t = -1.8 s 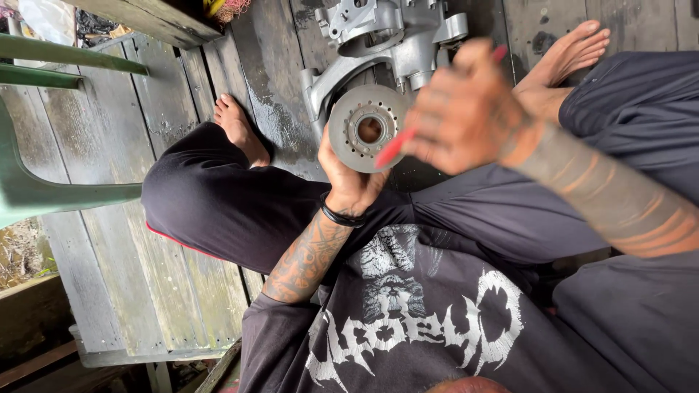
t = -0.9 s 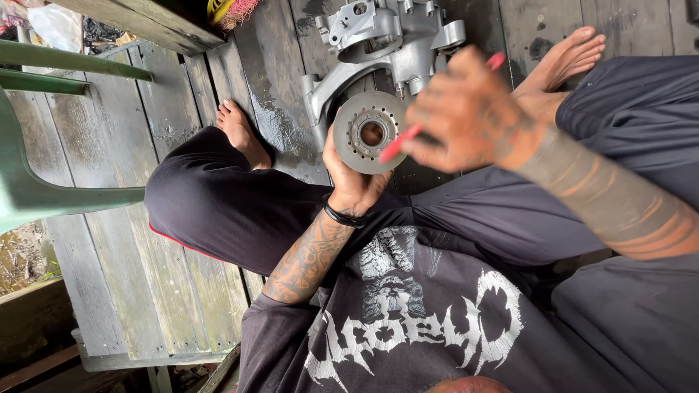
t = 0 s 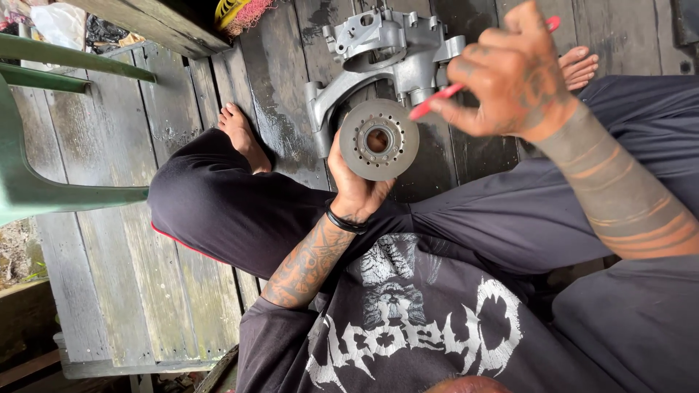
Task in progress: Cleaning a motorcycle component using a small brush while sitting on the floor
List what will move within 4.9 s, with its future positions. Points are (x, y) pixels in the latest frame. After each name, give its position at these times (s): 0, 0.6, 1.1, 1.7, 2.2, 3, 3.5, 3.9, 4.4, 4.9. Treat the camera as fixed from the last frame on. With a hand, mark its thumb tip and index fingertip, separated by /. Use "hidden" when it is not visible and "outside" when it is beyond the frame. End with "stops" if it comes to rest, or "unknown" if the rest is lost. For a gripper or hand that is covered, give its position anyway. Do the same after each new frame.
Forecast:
round metal pulley disc: (378, 140) (380, 141) (380, 142) (380, 143) (386, 146) (391, 147) (391, 152) (391, 151) (384, 151) (394, 155)
small red brush: (450, 92) (413, 149) (441, 100) (404, 166) (421, 113) (438, 90) (430, 101) (417, 117) (396, 172) (407, 125)
left hand: (348, 125)/(372, 119) (350, 127)/(370, 120) (351, 126)/(379, 117) (352, 118)/(371, 123) (357, 124)/(379, 125) (360, 129)/(382, 121) (361, 129)/(384, 123) (362, 130)/(383, 123) (368, 130)/(385, 130) (369, 131)/(389, 125)
right hand: (419, 111)/(466, 93) (394, 162)/(432, 134) (401, 129)/(457, 104) (385, 173)/(422, 143) (396, 142)/(435, 108) (404, 122)/(443, 88) (399, 134)/(430, 98) (388, 147)/(425, 106) (378, 193)/(401, 149) (383, 157)/(415, 118)

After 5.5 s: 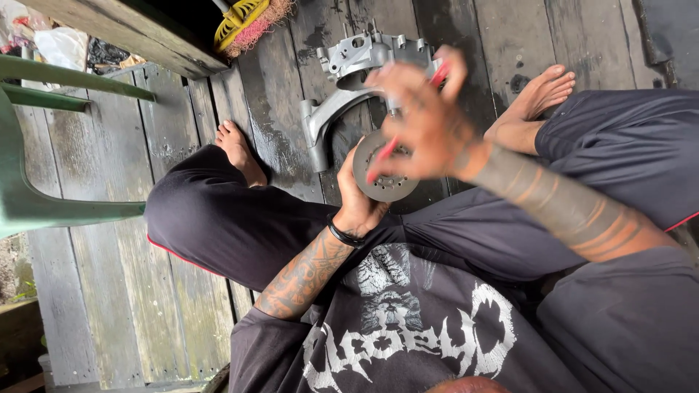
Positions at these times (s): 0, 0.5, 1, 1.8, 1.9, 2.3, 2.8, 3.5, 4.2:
round metal pulley disc: (386, 166) (384, 168) (390, 166) (391, 171) (387, 170) (379, 167) (383, 166) (376, 163) (368, 154)
small red brush: (392, 145) (388, 163) (414, 99) (441, 79) (395, 146) (392, 165) (416, 130) (399, 162) (403, 157)
left hand: (361, 147)/(379, 141) (361, 147)/(381, 141) (366, 144)/(384, 147) (362, 146)/(381, 144) (362, 142)/(383, 145) (359, 145)/(377, 141) (354, 147)/(373, 140) (348, 146)/(368, 140) (343, 133)/(356, 140)
right hand: (376, 170)/(403, 129) (371, 185)/(395, 144) (379, 144)/(419, 102) (404, 76)/(445, 80) (373, 134)/(408, 123) (366, 157)/(400, 143) (384, 127)/(422, 120) (370, 156)/(399, 148) (378, 145)/(413, 147)

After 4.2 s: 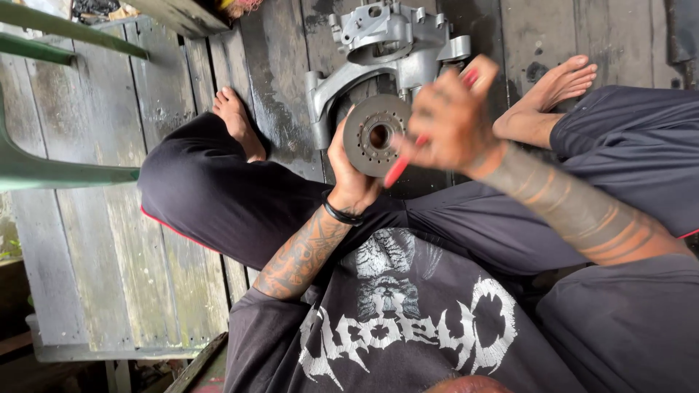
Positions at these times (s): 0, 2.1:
left hand: (355, 112)/(368, 120) (358, 135)/(364, 147)
right hand: (393, 128)/(430, 133) (316, 162)/(350, 168)

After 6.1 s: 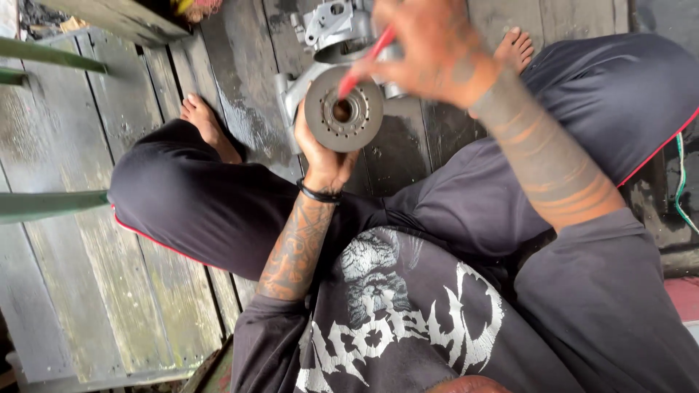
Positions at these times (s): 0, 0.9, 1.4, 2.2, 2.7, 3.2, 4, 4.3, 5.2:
round metal pulley disc: (344, 109) (344, 99) (347, 94) (340, 90) (339, 92) (341, 96) (349, 99) (350, 97) (361, 100)
small red brush: hidden (353, 75) (373, 42) (360, 99) (394, 30) (372, 82) (366, 99) (366, 88) (405, 24)
left hand: (309, 95)/(330, 83) (313, 89)/(331, 76) (314, 85)/(333, 72) (307, 81)/(324, 69) (305, 84)/(323, 71) (311, 85)/(329, 79) (317, 87)/(340, 74) (318, 88)/(343, 76) (329, 86)/(353, 78)

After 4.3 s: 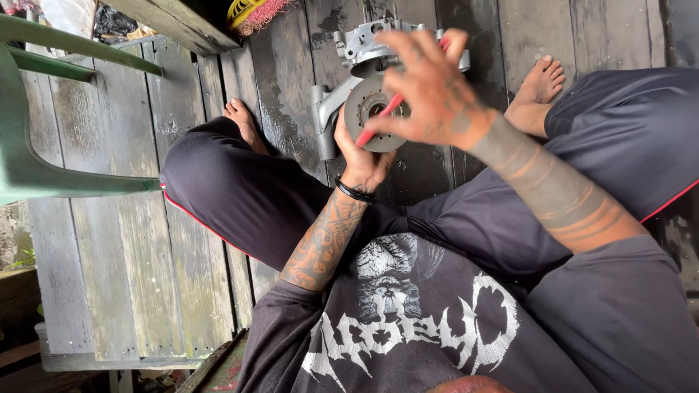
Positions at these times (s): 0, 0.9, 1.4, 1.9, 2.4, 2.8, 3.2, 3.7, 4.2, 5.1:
round metal pulley disc: (379, 112) (389, 115) (390, 120) (389, 115) stops
small red brush: (395, 102) (434, 46) (412, 89) (432, 54) (410, 87) (421, 75) (421, 74) (433, 62) (434, 66) (440, 67)
left hand: (351, 103)/(374, 93) (361, 101)/(383, 95) (360, 100)/(386, 94) (361, 98)/(387, 88) (360, 97)/(389, 94) (359, 96)/(385, 93) (359, 97)/(388, 92) (361, 96)/(387, 89) (364, 98)/(388, 92) (369, 106)/(389, 102)
right hand: (365, 124)/(407, 89) (386, 79)/(436, 54) (383, 116)/(421, 77) (390, 84)/(435, 54) (378, 110)/(419, 81) (383, 93)/(423, 77) (383, 91)/(427, 75) (390, 81)/(436, 67) (391, 87)/(436, 74) (402, 86)/(447, 71)

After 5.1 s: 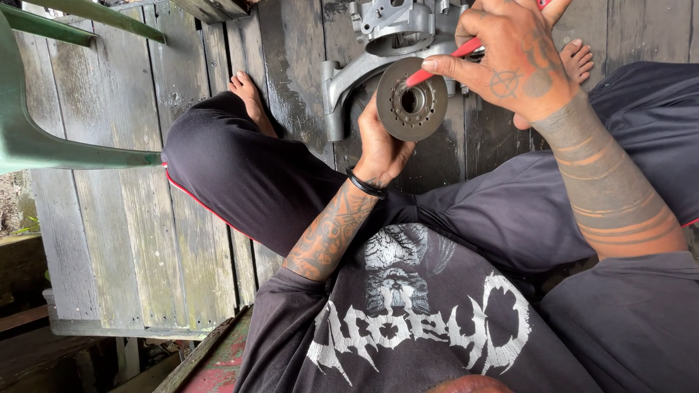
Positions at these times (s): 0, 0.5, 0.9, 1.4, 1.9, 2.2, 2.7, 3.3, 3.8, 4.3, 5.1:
round metal pulley disc: (412, 99) (414, 100) (414, 100) (415, 100) (406, 89) (402, 85) (406, 87) (398, 82) (401, 83) (404, 83) (410, 85)
small red brush: (467, 48) (466, 43) (469, 41) (464, 47) (454, 58) (426, 84) (452, 71) (454, 65) (418, 74) (412, 75) (438, 70)
left hand: (385, 87)/(407, 84) (388, 88)/(408, 83) (388, 87)/(410, 73) (389, 85)/(412, 77) (375, 81)/(398, 64) (370, 79)/(395, 66) (379, 88)/(399, 65) (369, 83)/(389, 62) (374, 84)/(392, 63) (376, 85)/(396, 63) (379, 78)/(405, 62)
right hand: (424, 67)/(475, 53) (420, 59)/(472, 49) (422, 57)/(473, 46) (422, 55)/(474, 48) (428, 50)/(463, 61) (421, 65)/(471, 88) (428, 59)/(483, 78) (418, 68)/(472, 63) (418, 64)/(448, 68) (417, 70)/(429, 62) (424, 69)/(431, 68)

